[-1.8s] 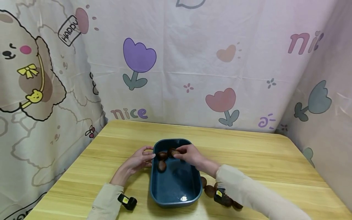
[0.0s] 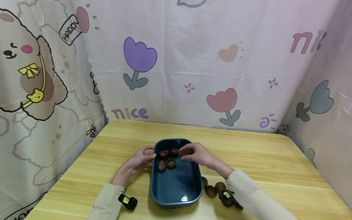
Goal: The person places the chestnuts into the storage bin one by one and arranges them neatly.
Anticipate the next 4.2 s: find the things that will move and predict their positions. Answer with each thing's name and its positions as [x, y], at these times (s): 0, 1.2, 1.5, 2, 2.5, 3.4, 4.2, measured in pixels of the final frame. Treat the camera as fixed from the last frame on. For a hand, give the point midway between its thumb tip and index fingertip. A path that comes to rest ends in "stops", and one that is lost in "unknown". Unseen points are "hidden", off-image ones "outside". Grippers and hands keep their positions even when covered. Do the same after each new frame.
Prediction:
brown chestnut: [204, 182] [204, 182] [204, 181] [205, 180] [205, 176] [195, 157] [179, 160]
right hand: [177, 156] [199, 182] [198, 184] [199, 183] [201, 179] [192, 159] [173, 161]

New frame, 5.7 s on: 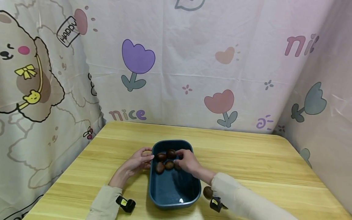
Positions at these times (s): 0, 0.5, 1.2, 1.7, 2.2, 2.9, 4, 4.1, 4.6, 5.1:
brown chestnut: [219, 189] [219, 189] [219, 189] [218, 187] [216, 181] [208, 169] [172, 167] [169, 168] [161, 174] [160, 177]
right hand: [171, 159] [187, 161] [215, 184] [215, 191] [211, 185] [204, 172] [170, 170] [167, 172] [158, 178] [155, 179]

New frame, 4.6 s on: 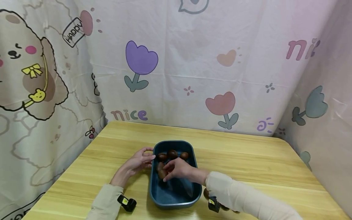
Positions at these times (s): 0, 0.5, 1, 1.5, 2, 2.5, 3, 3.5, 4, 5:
brown chestnut: [244, 198] [244, 198] [244, 198] [244, 198] [244, 198] [244, 198] [242, 195] [241, 189] [232, 176] [203, 167]
right hand: [159, 177] [156, 179] [161, 173] [180, 168] [200, 173] [229, 187] [239, 199] [238, 191] [229, 178] [199, 169]

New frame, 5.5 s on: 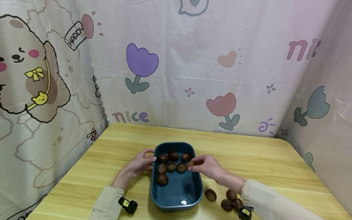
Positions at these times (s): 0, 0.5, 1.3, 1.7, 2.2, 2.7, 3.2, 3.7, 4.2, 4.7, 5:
brown chestnut: [190, 165] [180, 168] [173, 179] stops
brown chestnut: [232, 195] [232, 195] [232, 195] [232, 195] [232, 195] [232, 195] [232, 195] [230, 192] [230, 190] [227, 186] [223, 186]
right hand: [187, 168] [175, 170] [169, 180] [170, 178] [184, 170] [209, 181] [230, 193] [227, 196] [226, 194] [222, 189] [219, 188]

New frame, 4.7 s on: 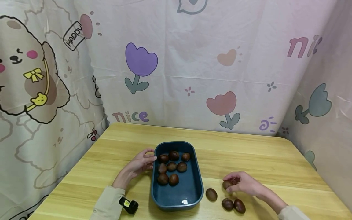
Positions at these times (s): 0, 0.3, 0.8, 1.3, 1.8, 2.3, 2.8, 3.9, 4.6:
brown chestnut: [228, 185] [223, 185] [212, 177] [202, 168] [187, 166] [177, 173] [181, 178] [184, 181] [184, 181]
right hand: [223, 188] [220, 188] [209, 180] [199, 170] [183, 169] [172, 175] [173, 180] [199, 176] [207, 197]

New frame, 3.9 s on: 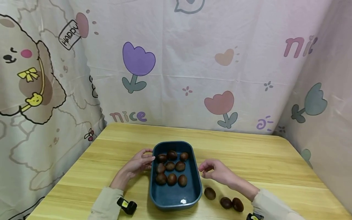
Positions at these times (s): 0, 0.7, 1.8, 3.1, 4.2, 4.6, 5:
brown chestnut: [210, 193] [209, 192] [208, 184] [183, 170] [159, 185] [158, 188] [161, 189]
right hand: [197, 175] [205, 196] [204, 187] [177, 174] [155, 189] [155, 190] [159, 188]

